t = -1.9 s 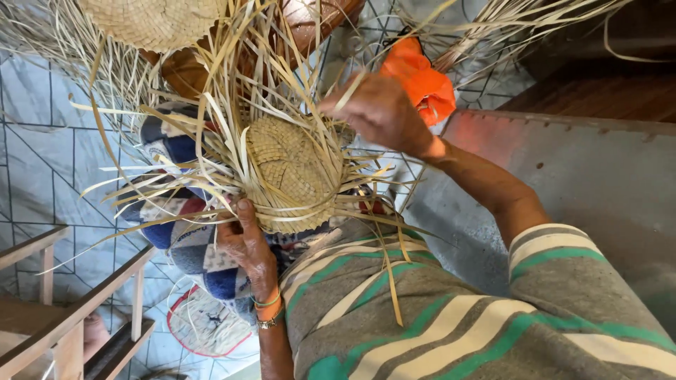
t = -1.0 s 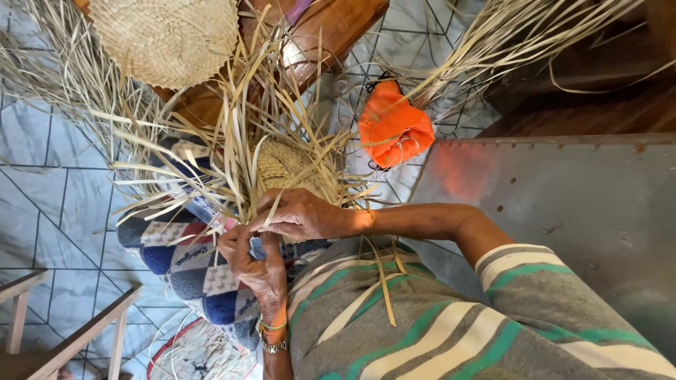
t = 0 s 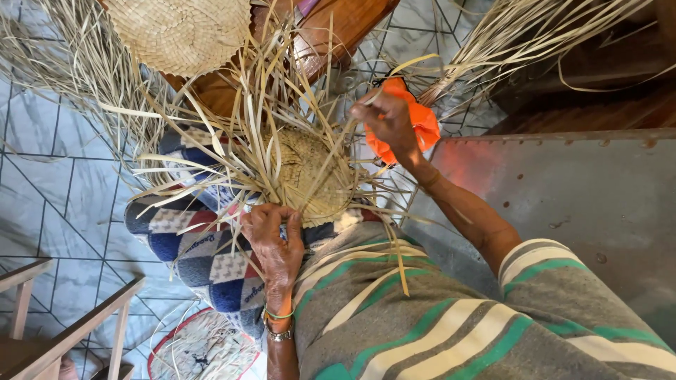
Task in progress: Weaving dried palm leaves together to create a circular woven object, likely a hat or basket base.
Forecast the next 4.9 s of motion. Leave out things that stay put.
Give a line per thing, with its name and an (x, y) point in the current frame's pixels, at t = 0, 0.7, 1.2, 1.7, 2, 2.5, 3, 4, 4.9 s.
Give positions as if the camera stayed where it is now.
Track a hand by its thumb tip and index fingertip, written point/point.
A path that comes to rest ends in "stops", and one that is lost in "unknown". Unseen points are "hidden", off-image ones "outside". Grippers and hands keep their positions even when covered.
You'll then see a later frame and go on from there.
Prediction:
partly woven palm-leaf disc with loose strands: (306, 177) (306, 180) (318, 183) (330, 185) (320, 193) (315, 193) (316, 190) (316, 188) (324, 185)
single dried palm strip: (327, 164) (295, 181) (278, 207) (292, 219) (288, 204) hidden hidden hidden hidden
left hand: (300, 214)/(294, 215) (290, 215)/(286, 214) (275, 237)/(271, 239) (278, 244)/(278, 248) (289, 211)/(286, 215) (289, 206)/(284, 208) (288, 208)/(283, 211) (288, 206)/(284, 205) (293, 194)/(292, 193)
right hand: (354, 113)/(353, 112) (331, 153)/(329, 149) (297, 181)/(304, 177) (308, 166)/(304, 164) (296, 178)/(297, 175) (294, 206)/(288, 197) (285, 196)/(290, 197) (293, 192)/(293, 193) (300, 183)/(301, 185)

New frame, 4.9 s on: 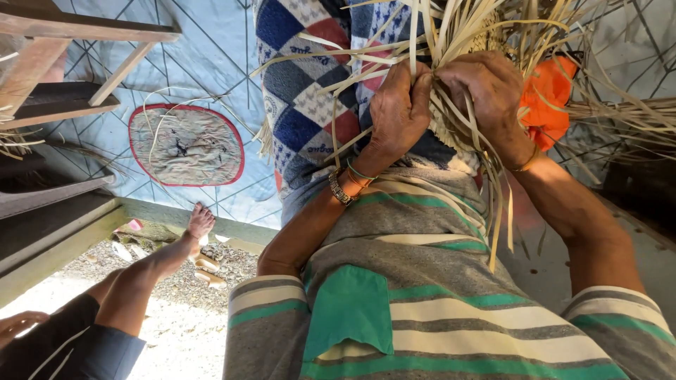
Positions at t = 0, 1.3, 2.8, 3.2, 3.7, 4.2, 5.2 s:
partly woven palm-leaf disc with loose strands: (470, 93) (471, 82) (476, 89) (479, 92) (469, 92) (452, 99) (457, 95)
left hand: (424, 78)/(424, 75) (427, 64)/(419, 67) (427, 81)/(427, 81) (432, 81)/(430, 78) (419, 80)/(421, 64) (395, 46)/(406, 54) (396, 89)/(394, 89)
right hand: (440, 70)/(444, 73) (474, 114)/(475, 113) (499, 159)/(504, 156) (502, 157)/(513, 158) (564, 136)/(553, 102) (419, 101)/(428, 93) (426, 90)/(419, 88)

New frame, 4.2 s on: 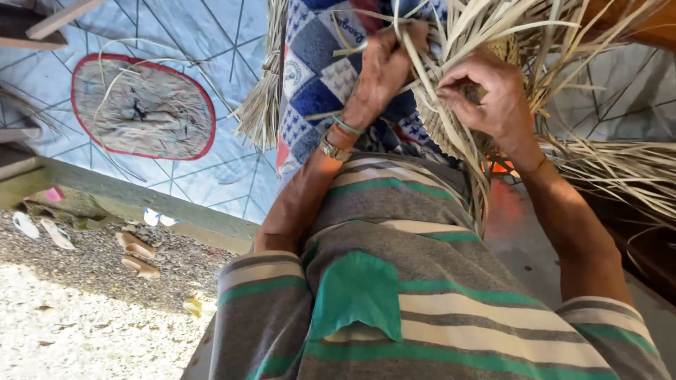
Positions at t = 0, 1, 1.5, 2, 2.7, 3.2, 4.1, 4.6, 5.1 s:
partly woven palm-leaf disc with loose strands: (465, 97) (473, 93) (473, 90) (472, 95) (469, 95) (467, 101) (478, 92) (471, 88) (468, 86)
left hand: (422, 35)/(427, 47) (414, 78)/(413, 78) (414, 81)/(415, 79) (415, 79)/(417, 77) (418, 77)/(420, 73) (422, 78)/(422, 78) (451, 69)/(447, 66) (440, 54)/(443, 65) (427, 47)/(423, 76)
right hand: (434, 94)/(445, 87) (441, 85)/(438, 80) (428, 111)/(444, 99) (446, 89)/(448, 83) (434, 80)/(439, 67) (448, 95)/(436, 83) (441, 82)/(466, 78) (431, 82)/(449, 56) (430, 89)/(446, 63)

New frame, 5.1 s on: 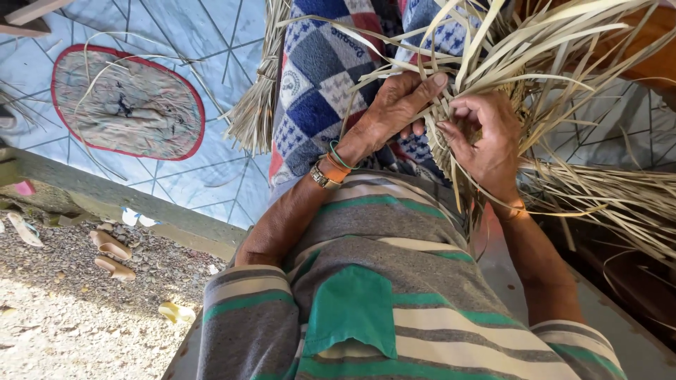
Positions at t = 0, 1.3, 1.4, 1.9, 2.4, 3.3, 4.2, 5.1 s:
left hand: (440, 84)/(430, 108) (437, 109)/(427, 110) (436, 106)/(427, 110) (431, 79)/(429, 107) (432, 92)/(432, 104) (435, 112)/(433, 109) (436, 95)/(434, 106) (434, 113)/(435, 107)
right hand: (436, 121)/(454, 100) (450, 103)/(462, 80) (444, 108)/(453, 85) (445, 108)/(440, 97) (444, 110)/(438, 99) (449, 108)/(463, 92) (454, 103)/(466, 84) (454, 109)/(458, 91)

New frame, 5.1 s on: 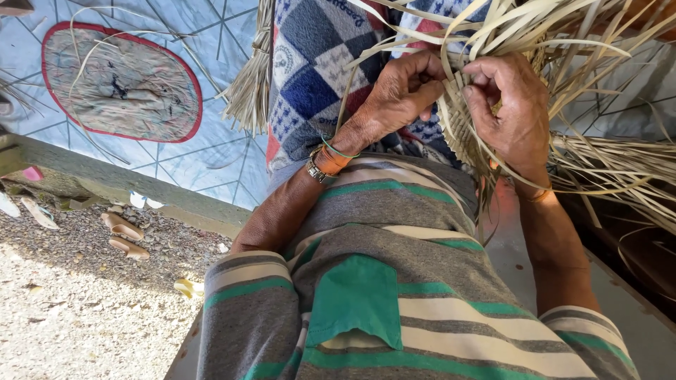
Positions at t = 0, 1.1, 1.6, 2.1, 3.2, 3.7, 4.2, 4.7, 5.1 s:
left hand: (442, 93)/(444, 86) (443, 76)/(450, 81) (450, 82)/(458, 77) (436, 87)/(441, 81) (446, 94)/(443, 91) (451, 80)/(453, 83) (454, 65)/(449, 85) (443, 45)/(448, 78) (440, 69)/(437, 79)
right hand: (465, 88)/(470, 68) (467, 96)/(459, 92) (465, 86)/(473, 69) (450, 82)/(453, 60) (453, 77)/(461, 72) (476, 70)/(483, 60) (467, 75)/(472, 68) (456, 80)/(452, 73) (463, 82)/(458, 73)

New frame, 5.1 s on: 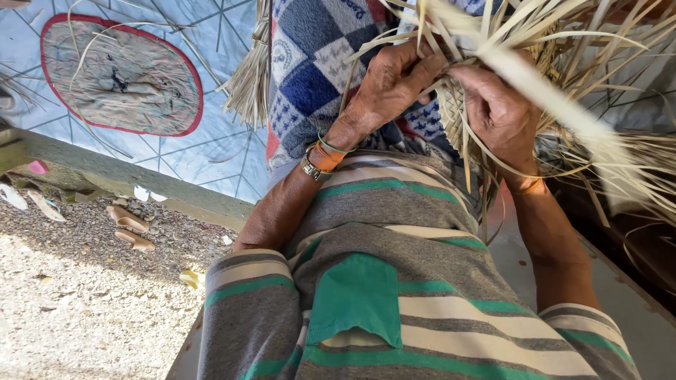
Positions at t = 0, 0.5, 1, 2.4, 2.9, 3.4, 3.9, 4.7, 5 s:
left hand: (440, 64)/(438, 74) (439, 81)/(440, 88) (442, 81)/(441, 89) (444, 78)/(444, 86) (443, 79)/(441, 88) (442, 73)/(441, 83) (445, 71)/(445, 84) (455, 83)/(450, 84) (455, 79)/(451, 81)
right hand: (464, 77)/(459, 67) (468, 75)/(475, 62) (485, 84)/(480, 55) (487, 65)/(495, 67) (474, 72)/(480, 63) (483, 79)/(472, 76) (474, 69)/(477, 58) (482, 91)/(467, 95) (470, 85)/(472, 77)

